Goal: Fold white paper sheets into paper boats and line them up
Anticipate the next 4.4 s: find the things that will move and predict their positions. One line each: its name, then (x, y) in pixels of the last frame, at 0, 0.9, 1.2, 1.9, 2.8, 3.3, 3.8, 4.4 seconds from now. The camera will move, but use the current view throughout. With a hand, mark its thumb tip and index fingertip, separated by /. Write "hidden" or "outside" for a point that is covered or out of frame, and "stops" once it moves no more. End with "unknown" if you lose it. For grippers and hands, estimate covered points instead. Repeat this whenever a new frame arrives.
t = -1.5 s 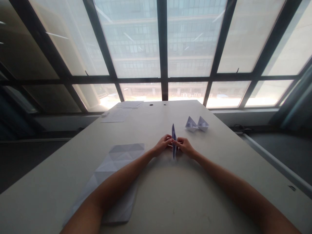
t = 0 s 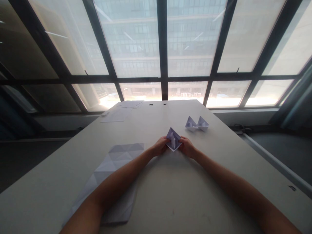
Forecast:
white paper boat: (173, 140) (174, 142) (174, 141) (174, 143) (172, 142) (201, 120) (218, 123) (215, 124)
left hand: (172, 143)/(174, 140) (174, 142)/(175, 141) (172, 143)/(172, 143) (168, 138)/(169, 137) (162, 136)/(164, 134) stops
right hand: (177, 142)/(176, 140) (175, 141)/(177, 141) (175, 142)/(179, 142) (181, 137)/(182, 136) (174, 140)/(175, 139) (201, 118)/(203, 119) (219, 122)/(219, 121) (217, 118)/(220, 118)

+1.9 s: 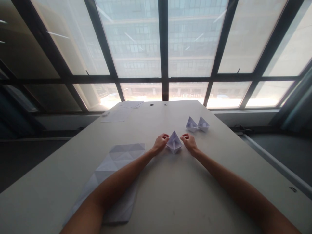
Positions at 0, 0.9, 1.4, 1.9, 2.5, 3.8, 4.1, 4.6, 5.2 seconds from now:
white paper boat: (175, 143) (173, 142) (201, 121) (218, 123) (215, 125) stops
creased white paper sheet: (112, 179) (112, 179) (112, 179) (112, 179) (112, 179) (154, 159) (167, 159) (174, 160) (174, 161)
left hand: (169, 138)/(170, 137) (163, 136)/(164, 134) (163, 136)/(164, 134) (163, 136)/(164, 134) (164, 136)/(164, 133) (161, 142)/(164, 139) (165, 156)/(167, 144) (172, 158)/(173, 143) (164, 146)/(162, 137)
right hand: (181, 137)/(182, 137) (174, 140)/(175, 140) (202, 118)/(203, 119) (219, 123)/(220, 122) (218, 119)/(221, 119) (166, 162)/(164, 147) (178, 156)/(175, 143) (173, 149)/(174, 140) (176, 147)/(177, 138)

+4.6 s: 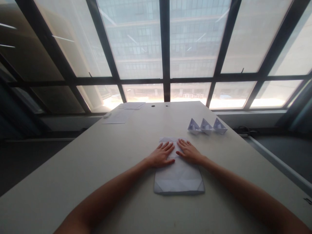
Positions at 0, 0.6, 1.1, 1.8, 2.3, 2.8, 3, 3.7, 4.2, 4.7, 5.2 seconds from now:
creased white paper sheet: (176, 164) (176, 165) (176, 162) (177, 162) (176, 161) (176, 156) (176, 153) (176, 148) (176, 145) (177, 149) (177, 154)
left hand: (175, 161)/(176, 146) (166, 148)/(164, 139) (175, 162)/(175, 146) (174, 161)/(175, 146) (173, 163)/(174, 144) (171, 154)/(174, 147) (169, 151)/(173, 148) (166, 140)/(162, 146) (164, 139)/(160, 133) (169, 149)/(174, 143) (176, 158)/(180, 148)
right hand: (176, 152)/(177, 142) (179, 150)/(179, 141) (181, 151)/(177, 143) (182, 149)/(182, 140) (180, 157)/(177, 145) (181, 153)/(178, 148) (184, 151)/(178, 149) (186, 142)/(186, 145) (187, 141)/(186, 138) (185, 145)/(187, 134) (179, 152)/(177, 142)

